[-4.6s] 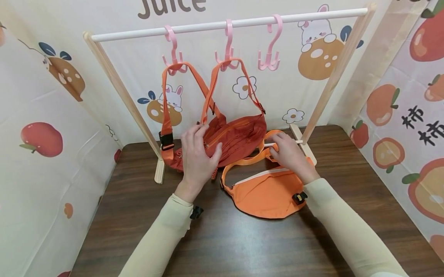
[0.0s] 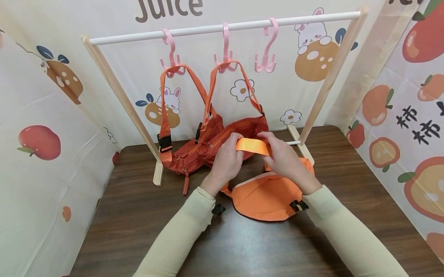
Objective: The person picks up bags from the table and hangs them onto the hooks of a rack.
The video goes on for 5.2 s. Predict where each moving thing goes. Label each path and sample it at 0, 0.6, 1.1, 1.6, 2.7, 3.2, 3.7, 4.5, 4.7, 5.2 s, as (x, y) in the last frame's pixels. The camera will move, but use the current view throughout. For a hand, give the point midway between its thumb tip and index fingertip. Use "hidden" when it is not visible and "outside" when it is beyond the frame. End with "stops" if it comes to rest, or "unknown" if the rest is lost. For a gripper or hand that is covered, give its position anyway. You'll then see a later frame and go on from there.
bright orange waist bag with white zipper: (268, 195) (270, 195) (263, 195) (261, 193) (262, 189) (263, 180) (263, 173) (262, 160) (263, 158) (263, 156)
left hand: (243, 143) (230, 134) (229, 129) (237, 123) (253, 103) (253, 94) (253, 84) (250, 64) (251, 60) (251, 54)
right hand: (262, 144) (268, 136) (269, 122) (267, 115) (270, 101) (274, 91) (279, 79) (283, 57) (285, 53) (284, 49)

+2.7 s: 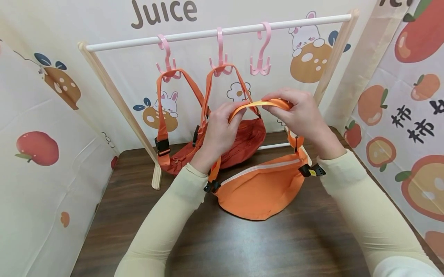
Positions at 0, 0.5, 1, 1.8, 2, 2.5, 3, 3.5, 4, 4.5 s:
bright orange waist bag with white zipper: (259, 190) (260, 181) (259, 174) (258, 161) stops
left hand: (248, 105) (248, 97) (248, 87) (245, 67) (245, 63) (246, 58) (246, 61) (245, 67) (248, 76) (249, 87)
right hand: (264, 103) (268, 93) (273, 81) (277, 60) (278, 56) (277, 52) (275, 55) (273, 60) (273, 63) (272, 68)

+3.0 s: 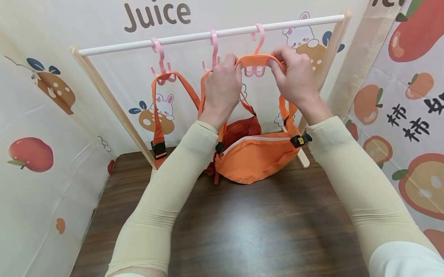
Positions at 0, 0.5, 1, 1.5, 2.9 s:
left hand: (240, 62) (240, 69) (243, 77) (244, 88) (235, 101)
right hand: (270, 56) (268, 62) (267, 64) (267, 69) (269, 77)

